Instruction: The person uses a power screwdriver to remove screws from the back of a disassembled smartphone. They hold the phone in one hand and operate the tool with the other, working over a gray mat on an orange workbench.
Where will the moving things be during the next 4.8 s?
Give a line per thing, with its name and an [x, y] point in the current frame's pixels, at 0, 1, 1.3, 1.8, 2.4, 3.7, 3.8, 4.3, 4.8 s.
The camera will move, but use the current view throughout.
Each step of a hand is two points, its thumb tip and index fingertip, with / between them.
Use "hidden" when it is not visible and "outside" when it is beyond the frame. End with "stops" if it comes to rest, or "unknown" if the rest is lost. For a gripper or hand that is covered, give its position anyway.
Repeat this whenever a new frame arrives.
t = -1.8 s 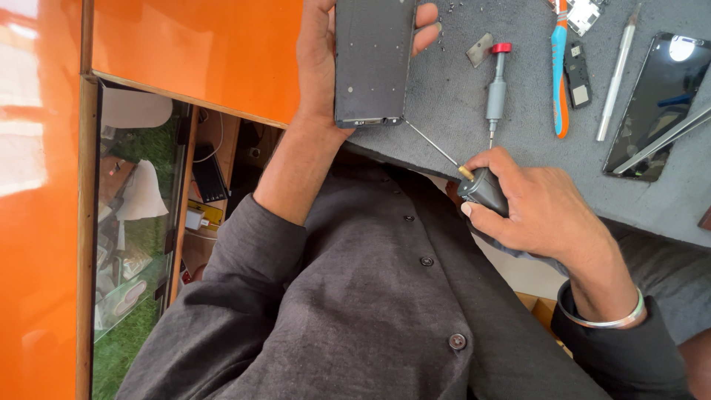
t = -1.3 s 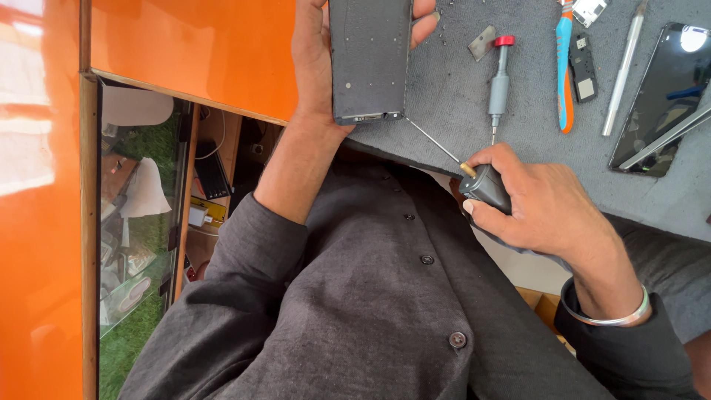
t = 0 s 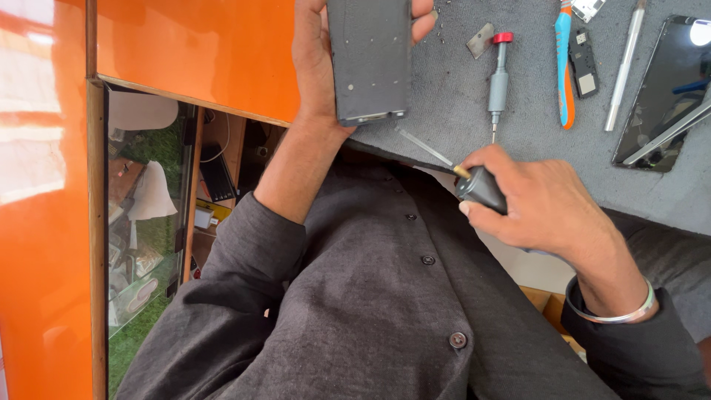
black smartphone frame: [370, 47] [369, 42] [371, 43] [374, 43] [374, 44] [456, 102] [487, 113] [485, 174] outside
dark gray power screwdriver: [482, 191] [488, 187] [486, 187] [485, 189] [483, 188] [507, 204] [525, 206] [640, 117] [452, 242]
left hand: outside outside outside outside outside [456, 92]/[469, 25] [476, 116]/[494, 40] [497, 100]/[540, 166] outside
right hand: [466, 204]/[476, 168] [473, 202]/[481, 164] [470, 200]/[480, 164] [470, 201]/[479, 167] [469, 202]/[477, 164] [496, 179]/[534, 145] [521, 179]/[562, 143] [574, 135]/[633, 53] [433, 262]/[449, 196]

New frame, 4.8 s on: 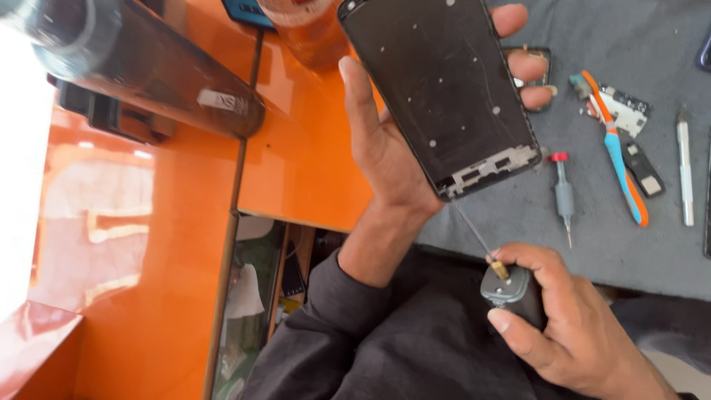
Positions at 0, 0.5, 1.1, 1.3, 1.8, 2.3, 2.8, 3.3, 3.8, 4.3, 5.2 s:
black smartphone frame: [441, 84] [403, 46] [384, 36] [392, 30] [394, 16] [396, 26] [390, 21] [383, 32] [380, 33] [376, 36] [375, 43]
dark gray power screwdriver: [513, 293] [508, 271] [499, 263] [498, 258] [499, 251] [500, 249] [504, 259] [496, 258] [491, 252] [495, 252] [489, 251]
left hand: [339, 66]/[478, 17] [280, 55]/outside [248, 76]/outside [258, 67]/outside [248, 61]/outside [264, 56]/outside [253, 47]/outside [257, 58]/outside [250, 68]/outside [263, 69]/[401, 4] [265, 71]/outside
right hand: [499, 312]/[504, 253] [491, 296]/[500, 232] [483, 289]/[486, 223] [481, 283]/[484, 217] [481, 273]/[485, 213] [480, 269]/[492, 209] [484, 275]/[493, 221] [474, 275]/[487, 218] [468, 269]/[483, 210] stops

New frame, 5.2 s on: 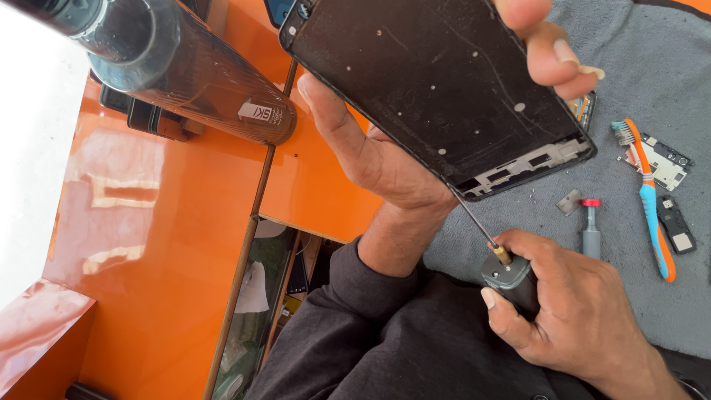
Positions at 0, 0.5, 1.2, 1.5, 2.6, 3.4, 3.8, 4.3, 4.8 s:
black smartphone frame: [435, 78] [433, 74] [424, 72] [415, 73] [403, 74] [406, 78] [408, 80] [415, 82] [420, 86]
left hand: [322, 91]/[465, 40] [314, 96]/[467, 39] [290, 95]/[477, 43] [280, 98]/[470, 42] [264, 142]/[436, 51] [274, 158]/[428, 40] [277, 164]/[443, 37] [287, 157]/[452, 43] [288, 156]/[478, 53]
right hand: [487, 291]/[509, 238] [486, 294]/[507, 241] [483, 290]/[503, 243] [481, 290]/[501, 243] [481, 291]/[500, 243] stops

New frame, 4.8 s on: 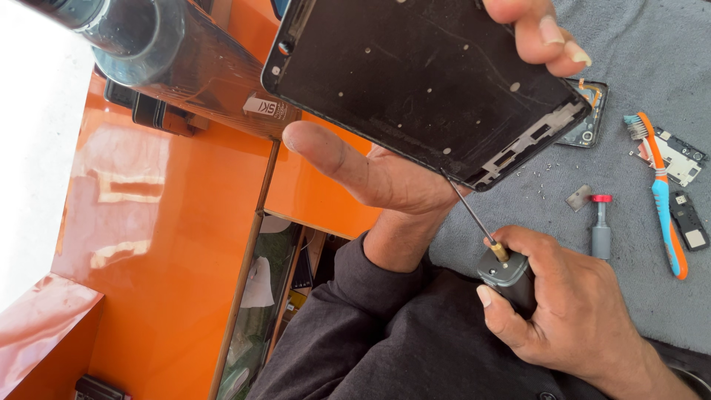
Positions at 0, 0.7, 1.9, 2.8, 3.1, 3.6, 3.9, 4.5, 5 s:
black smartphone frame: [423, 73] [422, 74] [427, 61] [429, 68] [438, 71] [453, 73] [453, 76] [454, 81] [448, 75]
left hand: [285, 148]/[485, 36] [286, 143]/[469, 12] [290, 127]/[477, 33] [291, 118]/[479, 31] [299, 117]/[493, 28] [310, 126]/[510, 43] [319, 129]/[490, 38] [321, 130]/[491, 34] [308, 123]/[487, 28]
right hand: [482, 288]/[501, 235] [482, 287]/[503, 231] [493, 289]/[516, 236] [485, 284]/[505, 230] [484, 283]/[507, 228] [487, 280]/[511, 221] [485, 280]/[510, 222] [480, 277]/[503, 220] [486, 281]/[512, 227]

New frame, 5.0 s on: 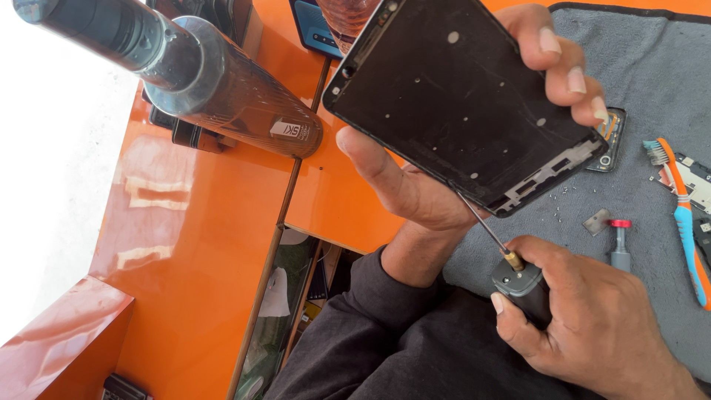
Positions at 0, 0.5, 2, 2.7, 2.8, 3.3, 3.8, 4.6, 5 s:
black smartphone frame: [462, 106] [458, 103] [454, 100] [451, 103] [450, 101] [463, 105] [471, 96] [464, 95] [475, 96]
dark gray power screwdriver: [522, 289] [521, 289] [517, 290] [514, 288] [514, 287] [513, 285] [514, 280] [506, 277] [504, 277]
left hand: [337, 144]/[496, 68] [336, 145]/[503, 56] [330, 148]/[500, 33] [330, 151]/[502, 44] [333, 148]/[496, 41] [342, 147]/[504, 36] [343, 148]/[479, 1] [343, 160]/outside [349, 167]/[481, 17]
right hand: [499, 298]/[524, 245] [496, 296]/[523, 246] [492, 300]/[515, 246] [486, 295]/[510, 242] [491, 295]/[513, 243] [492, 294]/[514, 241] [491, 291]/[514, 238] [485, 287]/[504, 226] [480, 290]/[500, 224]

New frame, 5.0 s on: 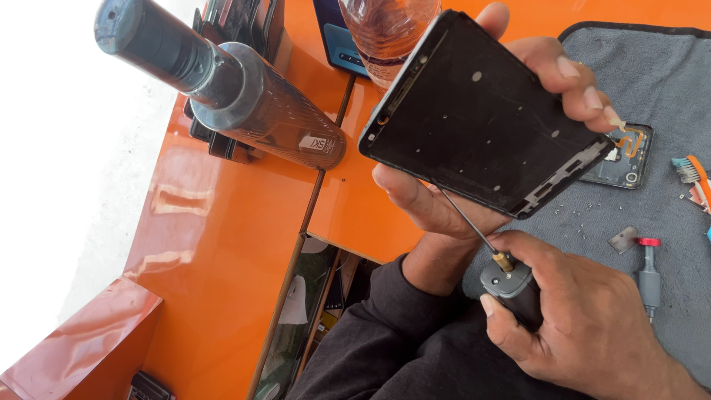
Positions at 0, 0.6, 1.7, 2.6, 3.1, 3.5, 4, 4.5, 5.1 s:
black smartphone frame: [481, 120] [485, 126] [572, 137] [526, 119] [530, 127] [530, 130] [538, 135] [542, 137] [536, 132]
dark gray power screwdriver: [511, 289] [510, 288] [657, 251] [572, 286] [557, 285] [550, 290] [547, 292] [553, 291] [543, 294]
left hand: [366, 180]/[486, 53] [365, 171]/[489, 59] [428, 145]/[528, 80] [493, 159]/[502, 141] [501, 161]/[506, 123] [494, 167]/[506, 126] [505, 171]/[511, 135] [506, 173]/[517, 135] [490, 166]/[511, 130]
right hand: [488, 301]/[508, 238] [486, 301]/[507, 236] [649, 218]/[689, 188] [553, 300]/[577, 238] [535, 297]/[561, 237] [530, 298]/[550, 251] [527, 301]/[547, 254] [534, 299]/[555, 250] [523, 301]/[542, 254]

